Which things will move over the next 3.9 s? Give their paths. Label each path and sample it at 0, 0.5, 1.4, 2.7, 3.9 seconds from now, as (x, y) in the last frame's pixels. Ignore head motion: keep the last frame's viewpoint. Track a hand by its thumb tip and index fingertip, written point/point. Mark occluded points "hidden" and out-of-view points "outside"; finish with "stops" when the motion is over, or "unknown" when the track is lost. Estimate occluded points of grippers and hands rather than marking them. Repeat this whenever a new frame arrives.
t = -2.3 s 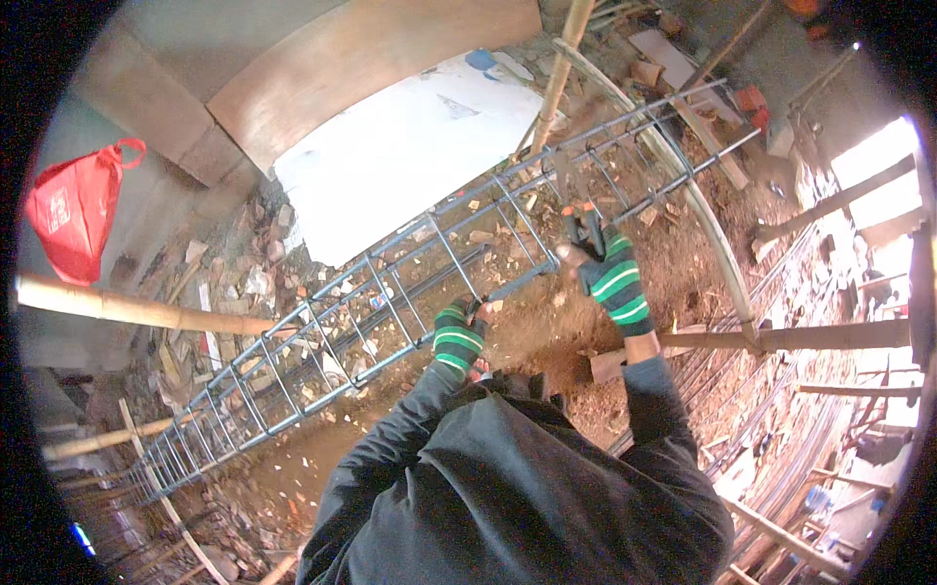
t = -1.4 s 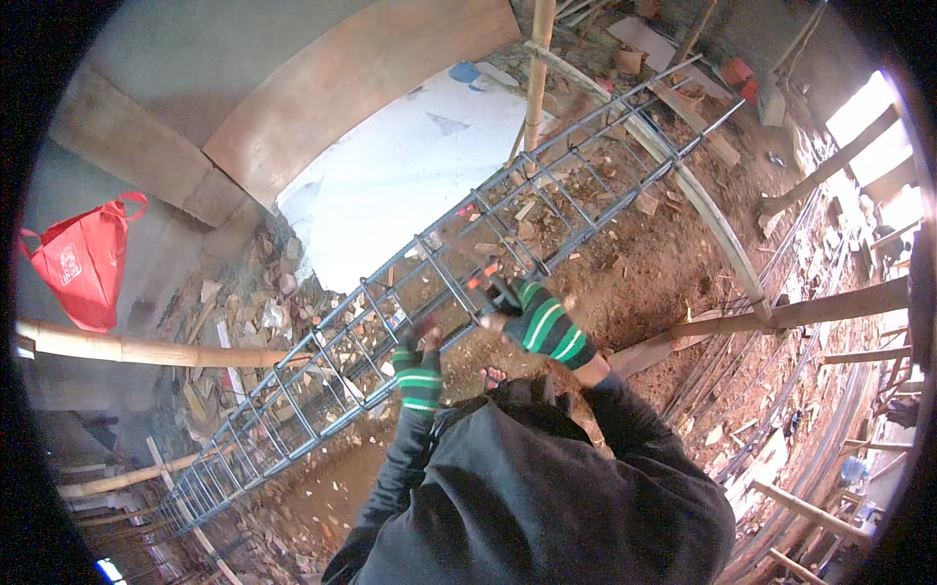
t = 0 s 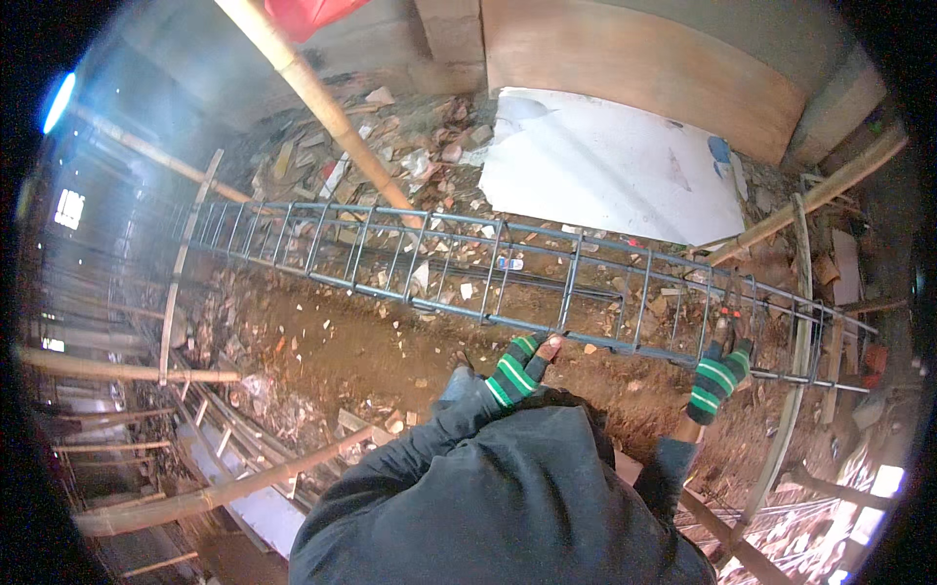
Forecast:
thin tie wire: hidden hidden hidden (411, 330) (434, 306)
left hand: (551, 344)/(555, 354) (501, 349)/(512, 337) (396, 340)/(404, 326) (407, 326)/(415, 320) (436, 311)/(438, 308)
right hand: (719, 325)/(736, 332) (483, 331)/(480, 317) (412, 308)/(416, 300) (413, 318)/(417, 320) (437, 296)/(443, 296)

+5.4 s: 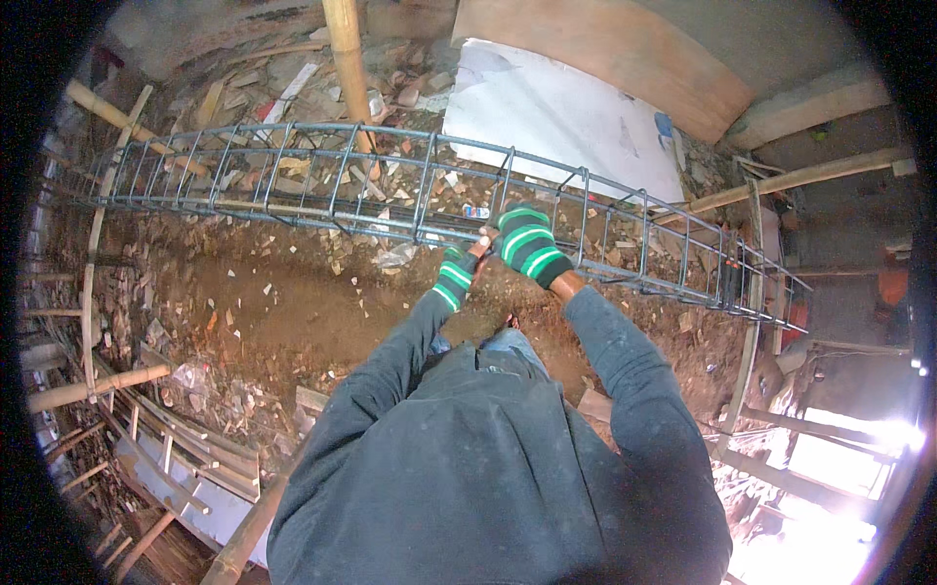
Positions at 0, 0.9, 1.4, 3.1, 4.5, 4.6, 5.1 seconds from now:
long-handled steel tying pincers: (728, 266) (728, 266) (728, 266) hidden (742, 265) (751, 267) (595, 302)
thin tie wire: (489, 238) (485, 264) (490, 274) hidden hidden hidden (477, 236)
left hand: (483, 236)/(482, 260) (474, 257)/(480, 261) (488, 281)/(495, 281) (473, 241)/(464, 223) (433, 197)/(424, 216) (441, 202)/(431, 220) (473, 213)/(466, 204)
right hand: (492, 232)/(503, 227) (500, 253)/(498, 259) (497, 258)/(489, 268) (514, 311)/(501, 316) (706, 280)/(712, 269) (718, 276)/(723, 263) (557, 328)/(555, 321)

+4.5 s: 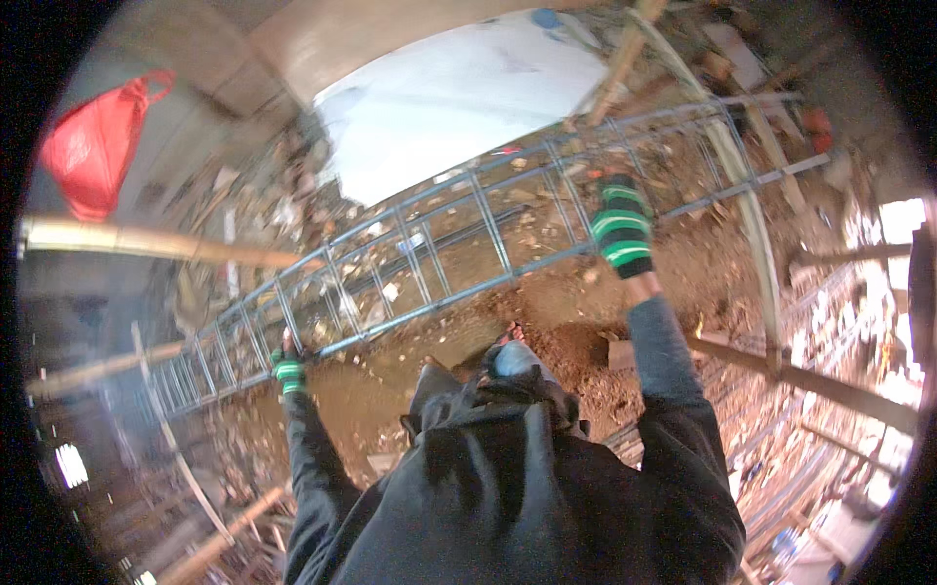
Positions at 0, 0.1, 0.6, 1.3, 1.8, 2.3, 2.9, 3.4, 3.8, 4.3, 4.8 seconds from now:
long-handled steel tying pincers: (603, 173) (580, 184) (338, 405) (305, 422) (302, 429) (302, 435) (300, 432) (307, 427) (324, 419) (326, 425) (318, 431)
thin tie wire: hidden hidden (314, 347) (355, 341) (350, 349) (352, 350) (350, 351) (353, 344) hidden hidden hidden
left hand: (284, 331)/(295, 341) (288, 331)/(300, 341) (295, 338)/(295, 328) (334, 344)/(369, 330) (334, 349)/(369, 343) (336, 351)/(372, 345) (337, 354)/(377, 350) (341, 351)/(369, 341) (352, 357)/(370, 363) (356, 361)/(371, 358) (345, 351)/(359, 366)
right hand: (603, 203)/(605, 182) (607, 193)/(603, 171) (392, 399)/(401, 385) (367, 398)/(377, 389) (368, 402)/(367, 376) (360, 403)/(360, 385) (357, 398)/(357, 386) (357, 390)/(361, 394) (364, 392)/(378, 391) (363, 389)/(378, 389) (360, 414)/(371, 413)

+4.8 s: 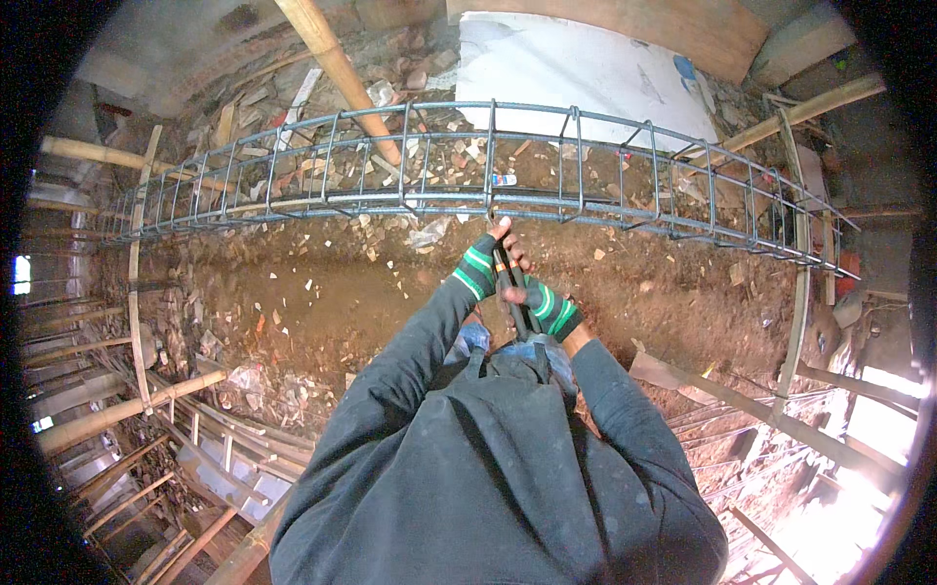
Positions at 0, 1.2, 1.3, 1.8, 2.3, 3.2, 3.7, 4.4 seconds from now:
long-handled steel tying pincers: (509, 273) (512, 267) (512, 267) (513, 268) (522, 274) (489, 250) (495, 274) (517, 273)
left hand: (504, 219)/(509, 242) (509, 236)/(524, 230) (509, 238)/(524, 229) (510, 246)/(542, 241) (532, 227)/(534, 242) (517, 232)/(487, 228) (514, 259)/(506, 271) (511, 246)/(538, 249)
right hand: (505, 290)/(501, 297) (510, 284)/(503, 288) (508, 288)/(506, 287) (512, 277)/(503, 284) (512, 311)/(521, 297) (486, 280)/(494, 262) (487, 299)/(489, 314) (527, 280)/(508, 291)

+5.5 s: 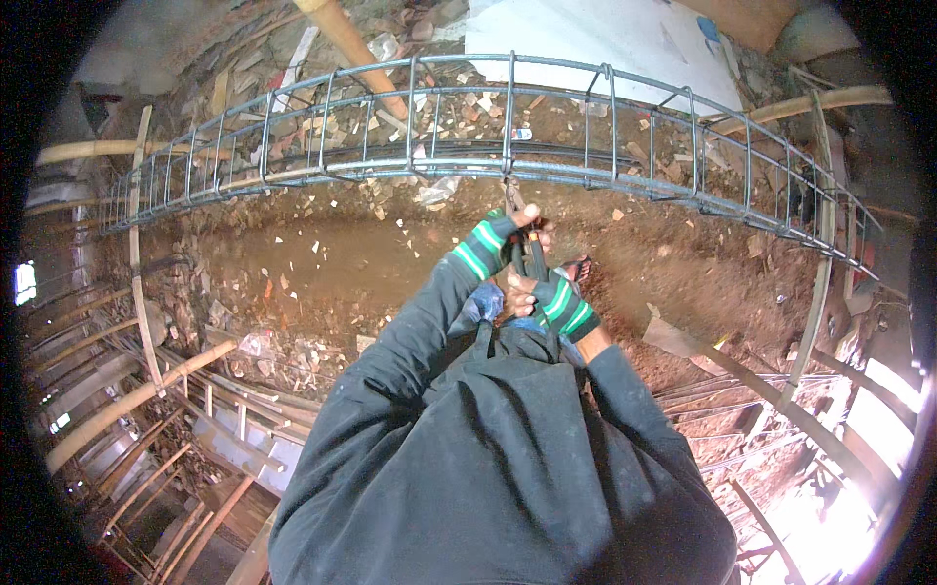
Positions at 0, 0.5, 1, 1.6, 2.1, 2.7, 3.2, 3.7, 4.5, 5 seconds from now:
long-handled steel tying pincers: (527, 240) (534, 240) (515, 211) (524, 248) (517, 242) (525, 240) (524, 246) (524, 211) (531, 227) (530, 243)
left hand: (539, 206)/(543, 226) (562, 206)/(542, 218) (541, 207)/(519, 213) (538, 194)/(533, 217) (540, 210)/(531, 221) (545, 209)/(536, 217) (546, 204)/(529, 224) (556, 197)/(538, 212) (557, 198)/(538, 216) (536, 209)/(532, 216)
right hand: (514, 286)/(512, 282) (524, 282)/(548, 260) (501, 258)/(508, 246) (511, 287)/(524, 277) (512, 277)/(515, 266) (513, 265)/(524, 275) (528, 261)/(512, 275) (529, 273)/(544, 254) (524, 272)/(528, 258) (526, 254)/(522, 268)

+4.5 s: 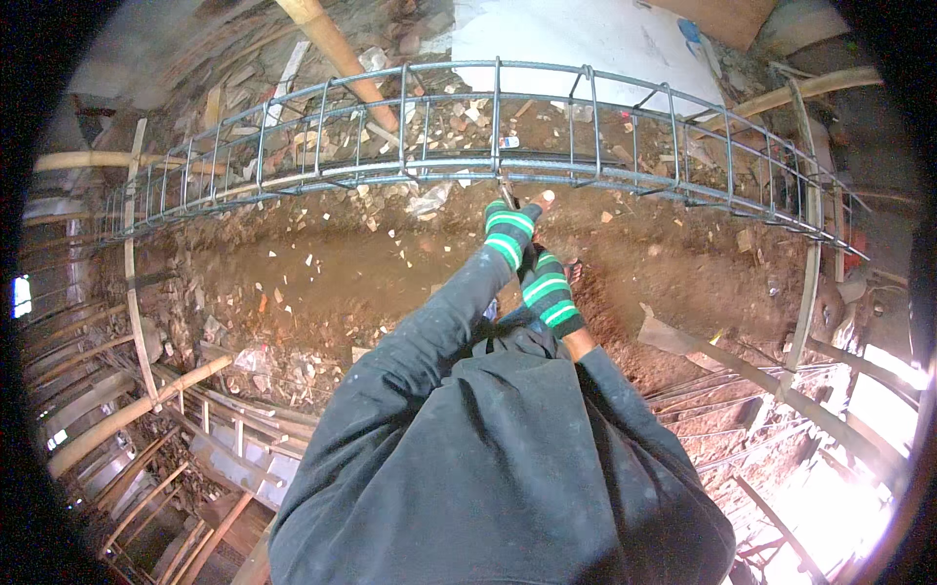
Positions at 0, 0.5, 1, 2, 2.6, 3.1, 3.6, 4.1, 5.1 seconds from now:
long-handled steel tying pincers: (521, 227) (521, 242) (521, 239) (528, 238) (557, 249) (620, 236) (652, 120) (642, 118) hidden
thin tie wire: hidden hidden hidden (507, 219) (535, 229) (519, 240) (393, 182) (405, 162) hidden
left hand: (545, 196)/(528, 215) (525, 208)/(522, 215) (531, 210)/(526, 224) (515, 215)/(514, 208) (541, 215)/(537, 209) (516, 178)/(518, 166) (367, 146)/(365, 132) (401, 150)/(404, 138) (485, 102)/(484, 102)
right hand: (517, 271)/(520, 257) (517, 252)/(514, 267) (514, 270)/(517, 260) (519, 260)/(527, 273) (543, 274)/(553, 274) (596, 249)/(596, 246) (641, 142)/(665, 128) (628, 141)/(661, 121) (494, 66)/(485, 66)

